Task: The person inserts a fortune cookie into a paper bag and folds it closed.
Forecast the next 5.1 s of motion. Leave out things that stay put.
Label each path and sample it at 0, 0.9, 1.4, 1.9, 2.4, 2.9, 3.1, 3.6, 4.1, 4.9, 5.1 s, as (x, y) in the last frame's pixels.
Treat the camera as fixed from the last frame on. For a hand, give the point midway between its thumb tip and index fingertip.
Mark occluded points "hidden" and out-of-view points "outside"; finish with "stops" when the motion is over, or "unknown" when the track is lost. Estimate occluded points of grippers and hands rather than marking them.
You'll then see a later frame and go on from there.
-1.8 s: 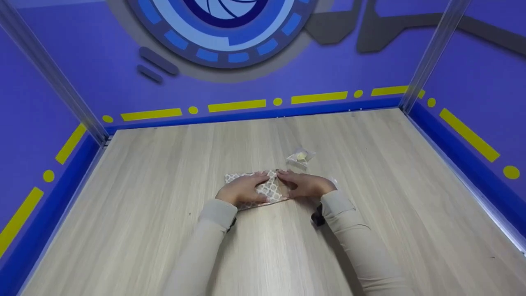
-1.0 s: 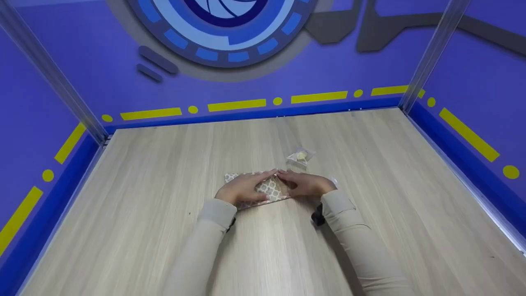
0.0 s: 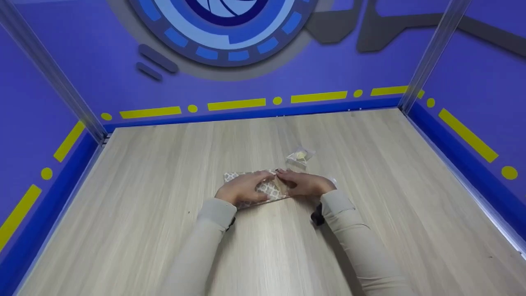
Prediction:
right hand: (284, 186) (283, 186) (283, 186) (284, 186) (283, 188) (282, 188) (282, 187) (285, 186) (296, 180) (323, 173) (327, 175)

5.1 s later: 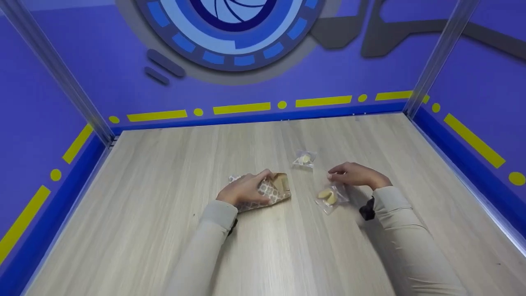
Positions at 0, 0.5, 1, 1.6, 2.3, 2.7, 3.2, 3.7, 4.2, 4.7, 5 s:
fortune cookie in clear wrapper: (330, 197) (330, 198) (325, 191) (321, 185) (319, 181) (317, 178) (312, 174) (303, 174) (299, 177) (294, 180) (291, 181)
right hand: (331, 179) (336, 188) (334, 183) (335, 178) (333, 173) (331, 170) (328, 167) (320, 168) (314, 170) (309, 172) (306, 173)

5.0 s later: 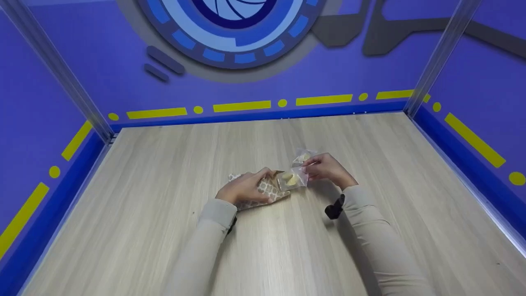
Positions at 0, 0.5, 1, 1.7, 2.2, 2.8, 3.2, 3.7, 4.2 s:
fortune cookie in clear wrapper: (291, 179) (284, 180) (280, 181) (278, 181) (277, 179) hidden hidden hidden hidden
right hand: (307, 172) (300, 173) (295, 175) (290, 178) (285, 180) (279, 182) (278, 183) (285, 170) (285, 161)

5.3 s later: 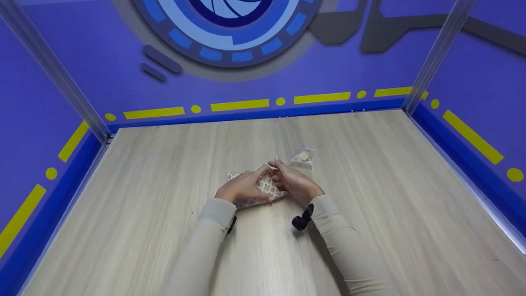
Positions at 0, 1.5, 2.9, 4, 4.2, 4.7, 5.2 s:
fortune cookie in clear wrapper: (303, 156) (302, 157) (304, 165) (305, 166) (306, 162) (302, 160) (297, 165)
right hand: (275, 165) (303, 159) (304, 169) (309, 168) (311, 164) (313, 159) (308, 166)

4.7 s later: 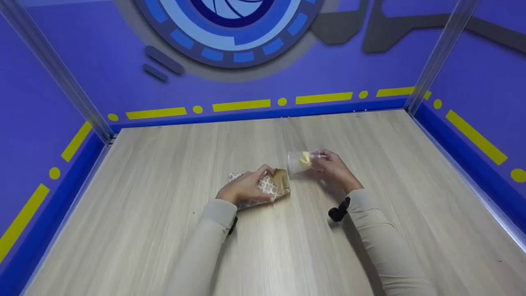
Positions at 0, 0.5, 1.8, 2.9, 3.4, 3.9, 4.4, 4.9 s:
fortune cookie in clear wrapper: (303, 160) (298, 165) (286, 178) (280, 179) (278, 179) (276, 178) (277, 174) hidden
right hand: (314, 159) (309, 166) (298, 177) (293, 179) (290, 179) (288, 179) (283, 179) (279, 179)

